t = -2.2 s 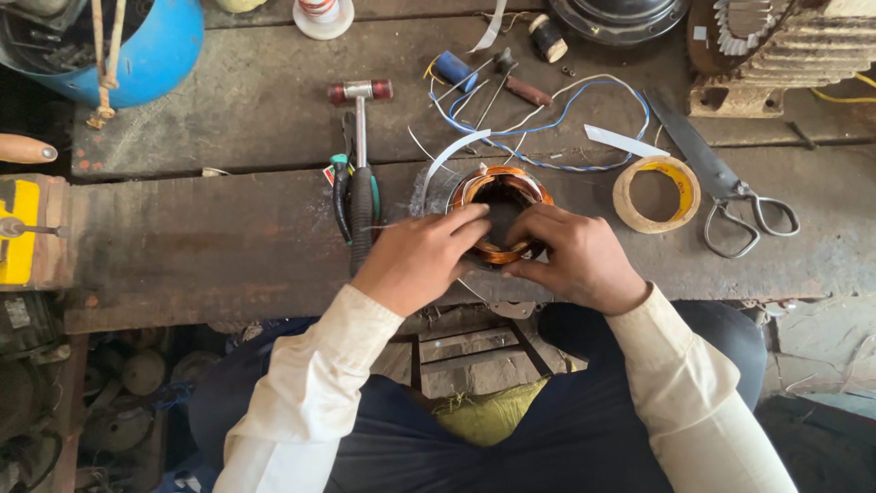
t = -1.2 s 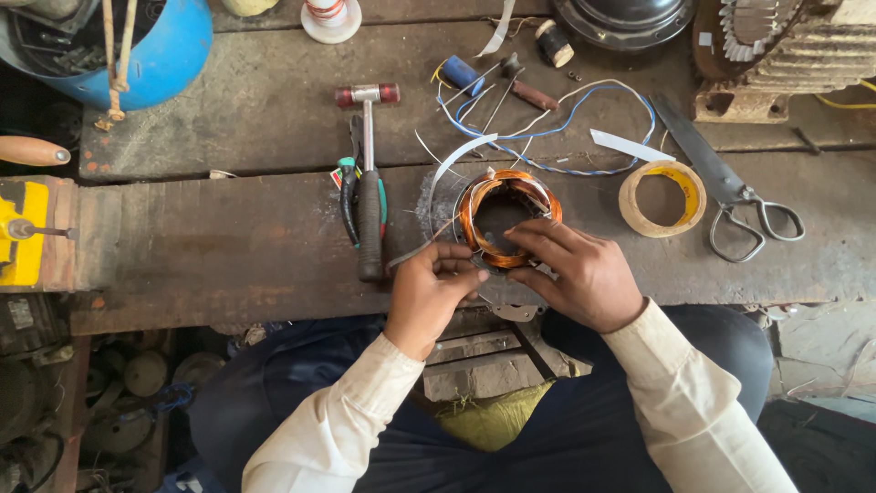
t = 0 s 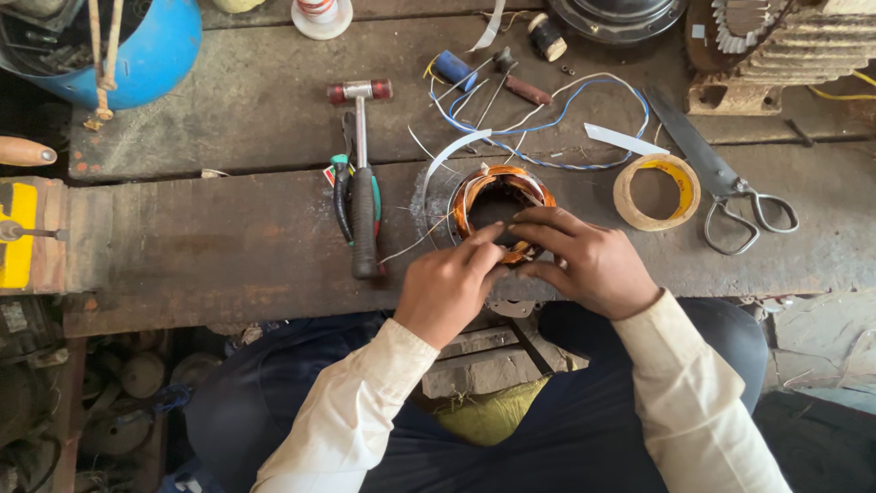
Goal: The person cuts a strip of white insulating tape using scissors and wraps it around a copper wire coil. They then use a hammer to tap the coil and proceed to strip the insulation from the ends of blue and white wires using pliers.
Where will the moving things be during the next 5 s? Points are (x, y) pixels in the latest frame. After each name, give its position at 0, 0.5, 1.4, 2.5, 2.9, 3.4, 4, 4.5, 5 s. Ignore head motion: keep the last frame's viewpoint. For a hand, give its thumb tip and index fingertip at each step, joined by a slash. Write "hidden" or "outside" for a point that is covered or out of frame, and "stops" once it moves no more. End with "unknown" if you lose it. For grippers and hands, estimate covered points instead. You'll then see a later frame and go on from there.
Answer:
copper wire coil stator: (502, 215) (500, 215) (514, 216) (513, 218) (519, 220) (520, 218) (537, 219) (561, 209) (561, 209)
left hand: (502, 271)/(490, 257) (500, 265)/(487, 252) (472, 244)/(485, 232) (522, 268)/(500, 253) (541, 280)/(530, 222) (525, 275)/(523, 217) (506, 206)/(487, 174) (587, 162)/(590, 161) (415, 72)/(439, 66)
right hand: (522, 278)/(519, 232) (515, 266)/(512, 231) (510, 285)/(513, 244) (537, 258)/(532, 233) (560, 261)/(570, 189) (558, 273)/(566, 226) (755, 246)/(748, 232) (862, 95)/(835, 110) (748, 96)/(744, 105)

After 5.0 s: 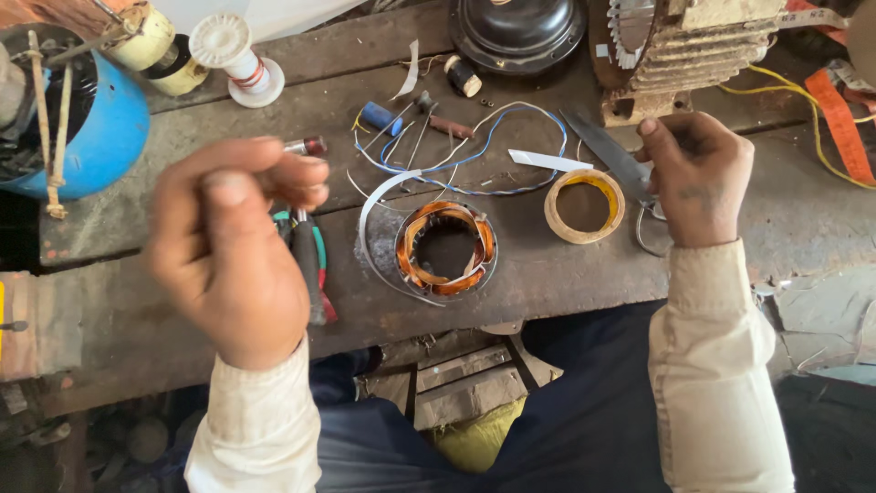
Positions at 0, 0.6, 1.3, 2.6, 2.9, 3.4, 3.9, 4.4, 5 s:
left hand: (267, 174)/(298, 161) (461, 302)/(461, 262) (423, 285)/(431, 273) (457, 285)/(452, 271) (456, 278)/(453, 272) (464, 291)/(458, 253) (449, 278)/(446, 264) (447, 291)/(454, 274) (447, 298)/(456, 281)
right hand: (642, 122)/(644, 129) (547, 174)/(549, 159) (547, 153)/(551, 145) (526, 170)/(529, 159) (524, 174)/(527, 159) (521, 176)/(523, 162) (519, 178)/(522, 165) (518, 179)/(520, 166) (511, 192)/(512, 182)

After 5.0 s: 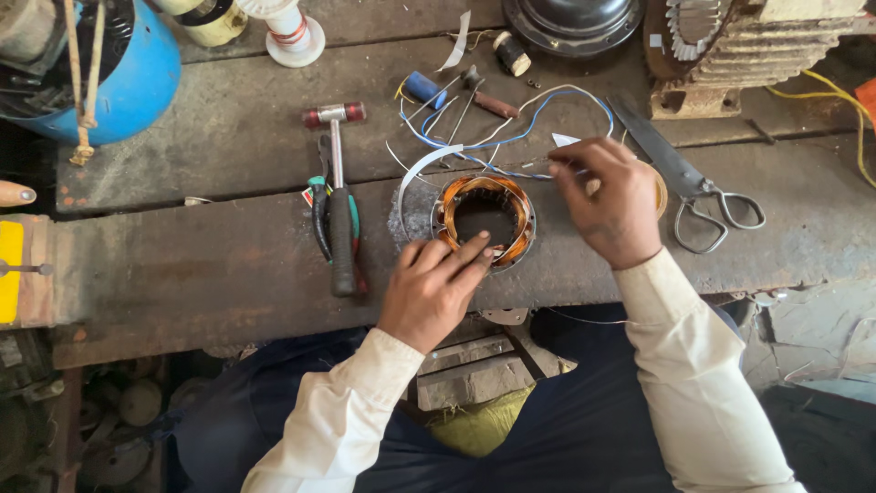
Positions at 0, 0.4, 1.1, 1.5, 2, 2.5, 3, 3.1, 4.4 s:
blue and white wires: (528, 129) (528, 129) (528, 129) (528, 129) (528, 129) (528, 129) (520, 115) (513, 110) (405, 144)
long curved white insulating strip: (416, 167) (416, 167) (416, 167) (416, 167) (416, 167) (416, 167) (416, 167) (416, 167) (350, 35)
left hand: (475, 274)/(486, 257) (469, 282)/(484, 255) (480, 290)/(497, 258) (483, 275)/(481, 245) (492, 284)/(489, 232) (346, 171)/(352, 154) (407, 155)/(414, 153) (431, 161)/(436, 160) (364, 124)/(400, 113)
right hand: (552, 168)/(554, 157) (516, 205)/(524, 181) (514, 195)/(521, 176) (541, 222)/(527, 189) (567, 262)/(545, 237) (643, 116)/(650, 111) (533, 135)/(535, 115) (536, 120)/(540, 104) (504, 243)/(467, 222)

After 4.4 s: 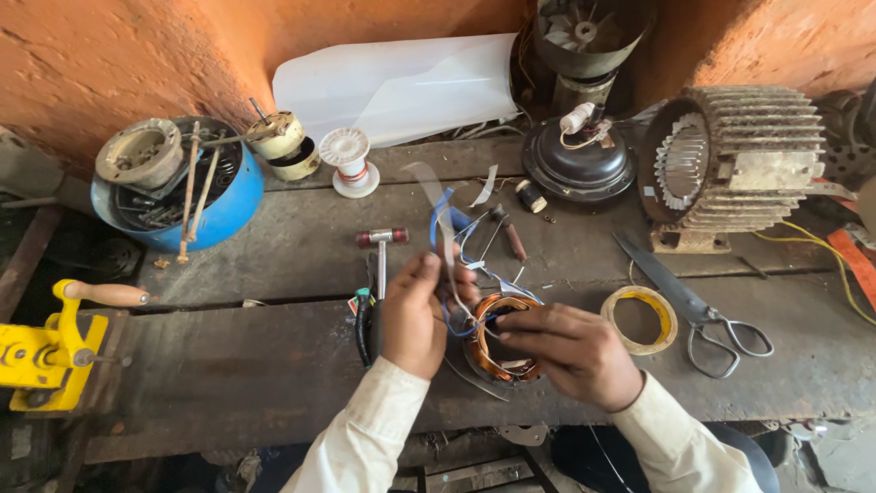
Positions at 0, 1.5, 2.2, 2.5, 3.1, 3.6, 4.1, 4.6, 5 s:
blue and white wires: (463, 274) (486, 274) (506, 287) (502, 266) (519, 236) (495, 215) (509, 196) (486, 229) (468, 284)
long curved white insulating strip: (438, 205) (476, 281) hidden hidden (467, 285) stops
left hand: (430, 257)/(455, 249) (514, 326)/(530, 305) (488, 285)/(484, 268) (510, 289)/(500, 264) (413, 231)/(416, 226) (350, 217)/(364, 219) (384, 231)/(393, 226) (417, 230)/(432, 210) (400, 229)/(416, 216)
right hand: (537, 355)/(509, 336) (544, 305)/(532, 296) (542, 311)/(535, 294) (550, 289)/(538, 274) (615, 263)/(616, 249) (645, 228)/(641, 205) (676, 209)/(672, 196) (506, 320)/(504, 304) (434, 436)/(428, 422)

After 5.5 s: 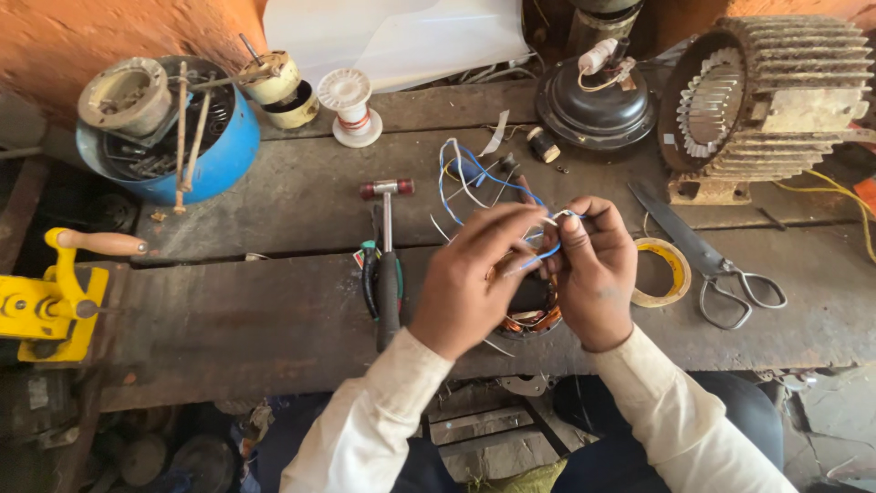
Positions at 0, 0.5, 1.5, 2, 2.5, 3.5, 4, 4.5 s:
blue and white wires: (486, 199) (485, 195) (466, 204) (502, 205) (534, 231) (503, 253) (525, 241) (517, 238)
left hand: (531, 253)/(529, 208) (519, 240)/(505, 210) (498, 237)/(476, 201) (508, 237)/(503, 207) (508, 248)/(519, 231) (510, 236)/(512, 227) (527, 245)/(526, 225) (523, 248)/(527, 232)
right hand: (571, 220)/(568, 214) (542, 233)/(536, 224) (528, 248)/(525, 220) (546, 232)/(535, 225) (584, 211)/(568, 202) (522, 255)/(515, 240) (546, 234)/(537, 222) (554, 233)/(559, 191)

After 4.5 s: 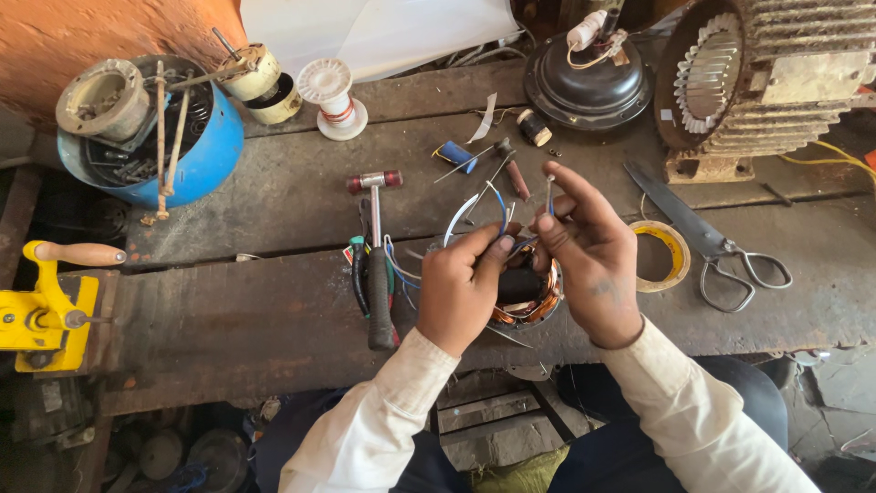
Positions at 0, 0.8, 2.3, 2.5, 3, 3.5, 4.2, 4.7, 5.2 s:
blue and white wires: (501, 230) (515, 235) (583, 218) (585, 206) (690, 128) (409, 278) (406, 294) (446, 287) (468, 300)
left hand: (508, 240)/(511, 223) (515, 247)/(516, 234) (476, 237)/(479, 226) (434, 226)/(434, 219) (520, 273)/(524, 263) (345, 143)/(366, 145) (316, 131)/(355, 143) (405, 160)/(429, 145) (443, 170)/(465, 164)
right hand: (539, 223)/(543, 178) (544, 227)/(538, 226) (706, 142)/(684, 143) (786, 125)/(768, 127) (852, 132)/(819, 136) (497, 390)/(467, 388) (460, 445)/(442, 418) (465, 431)/(466, 413) (705, 256)/(704, 235)

